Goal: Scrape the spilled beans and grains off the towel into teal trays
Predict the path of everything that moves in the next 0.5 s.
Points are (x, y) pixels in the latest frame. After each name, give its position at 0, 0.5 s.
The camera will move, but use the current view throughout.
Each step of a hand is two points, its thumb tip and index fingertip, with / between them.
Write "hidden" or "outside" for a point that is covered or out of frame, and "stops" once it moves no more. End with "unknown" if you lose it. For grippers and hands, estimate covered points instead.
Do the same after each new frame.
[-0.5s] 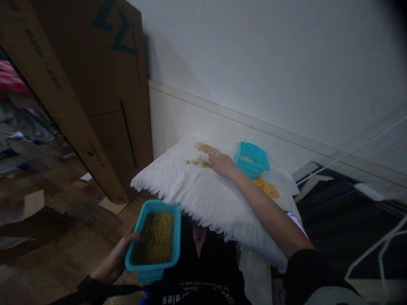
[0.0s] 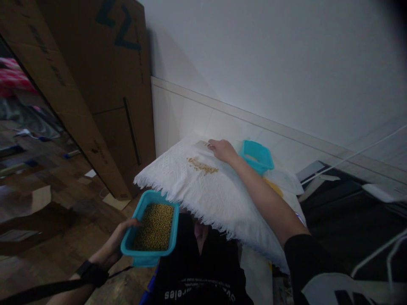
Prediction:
white slotted plastic scraper: (203, 147) (197, 162)
right hand: (210, 148)/(209, 147) (203, 160)/(196, 158)

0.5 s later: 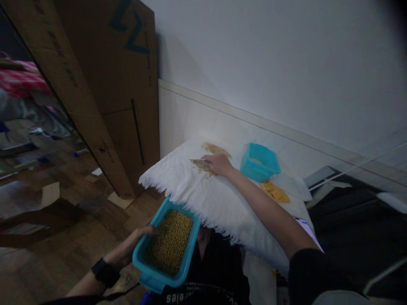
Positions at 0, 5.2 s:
teal tray of soybeans: (168, 244) (188, 253)
white slotted plastic scraper: (201, 164) (242, 182)
left hand: (163, 231)/(169, 218) (176, 240)/(175, 236)
right hand: (207, 161)/(201, 160) (243, 187)/(247, 185)

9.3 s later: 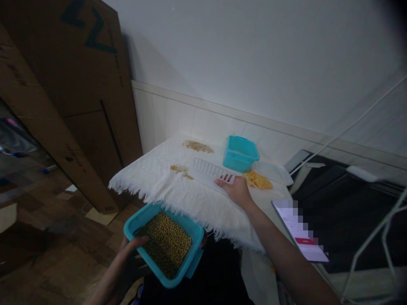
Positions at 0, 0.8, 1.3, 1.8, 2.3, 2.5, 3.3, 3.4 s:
teal tray of soybeans: hidden (165, 244) (164, 242) (160, 239) stops
white slotted plastic scraper: (214, 175) (214, 178) (209, 181) (201, 193) (208, 173) (209, 173) (204, 179) (203, 181)
right hand: (213, 180)/(215, 179) (213, 184)/(216, 184) (210, 187)/(212, 187) (204, 198)/(210, 205) (210, 180)/(210, 182) (210, 179)/(211, 180) (206, 185)/(206, 185) (205, 187)/(206, 190)

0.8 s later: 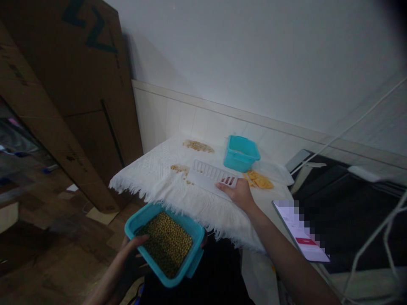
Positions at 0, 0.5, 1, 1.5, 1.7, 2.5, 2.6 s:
teal tray of soybeans: (165, 243) (164, 241) (161, 238) stops
white slotted plastic scraper: (214, 178) (210, 180) (202, 193) (209, 173) (209, 173) (204, 178) (203, 181)
right hand: (214, 184)/(216, 184) (211, 187)/(212, 186) (204, 197)/(211, 204) (210, 180)/(211, 182) (211, 178)/(212, 180) (206, 185)/(206, 185) (206, 187)/(207, 190)

